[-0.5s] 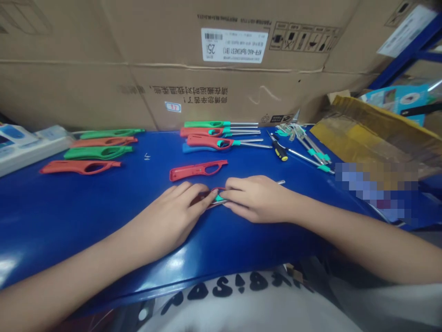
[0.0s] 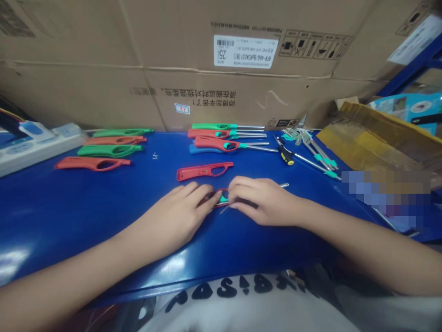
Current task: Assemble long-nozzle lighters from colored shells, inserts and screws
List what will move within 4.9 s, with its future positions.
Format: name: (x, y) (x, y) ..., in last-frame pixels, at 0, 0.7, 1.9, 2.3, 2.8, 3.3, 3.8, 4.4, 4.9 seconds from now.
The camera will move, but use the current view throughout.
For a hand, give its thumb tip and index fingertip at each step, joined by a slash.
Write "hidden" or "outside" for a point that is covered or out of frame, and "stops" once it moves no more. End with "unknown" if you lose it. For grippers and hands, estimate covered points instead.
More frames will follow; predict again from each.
small white and metal lighter insert: hidden hidden hidden hidden hidden (301, 130) (267, 139) (253, 146) (247, 146)
left hand: (205, 210)/(221, 196) (208, 207)/(225, 194) (205, 202)/(221, 189) (204, 202)/(217, 190) (204, 199)/(217, 190) (206, 179)/(215, 169) (214, 144)/(220, 142) (209, 143)/(211, 140) (222, 146)/(223, 140)
right hand: (234, 205)/(232, 205) (245, 207)/(241, 208) (299, 141)/(297, 135) (299, 144)/(296, 142) (300, 146)/(299, 142) (301, 138)/(300, 138) (269, 145)/(269, 152) (257, 152)/(254, 152) (251, 156)/(246, 156)

